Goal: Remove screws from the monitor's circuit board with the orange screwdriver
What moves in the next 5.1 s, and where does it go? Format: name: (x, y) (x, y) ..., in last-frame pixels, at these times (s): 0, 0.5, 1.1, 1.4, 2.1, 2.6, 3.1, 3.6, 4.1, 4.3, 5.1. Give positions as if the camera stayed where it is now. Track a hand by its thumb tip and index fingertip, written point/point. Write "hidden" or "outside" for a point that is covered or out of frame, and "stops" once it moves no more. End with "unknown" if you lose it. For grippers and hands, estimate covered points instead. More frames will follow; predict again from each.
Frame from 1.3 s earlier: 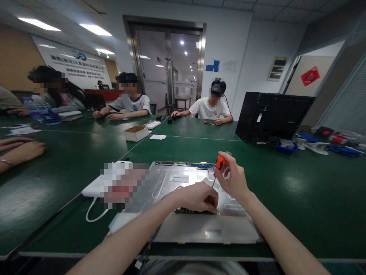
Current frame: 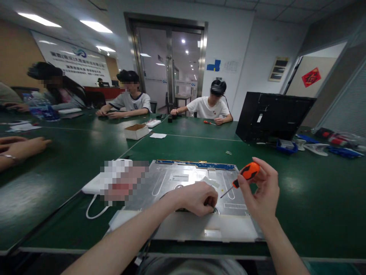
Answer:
orange and black screwdriver: (244, 176) (233, 180) (229, 183) (230, 183) (230, 182) (227, 183) (227, 183) (223, 183) stops
right hand: (238, 177)/(250, 160) (228, 181)/(234, 166) (225, 184)/(231, 169) (226, 184)/(231, 168) (226, 184)/(232, 168) (223, 184)/(228, 170) (223, 185)/(228, 171) (218, 185)/(220, 170) stops

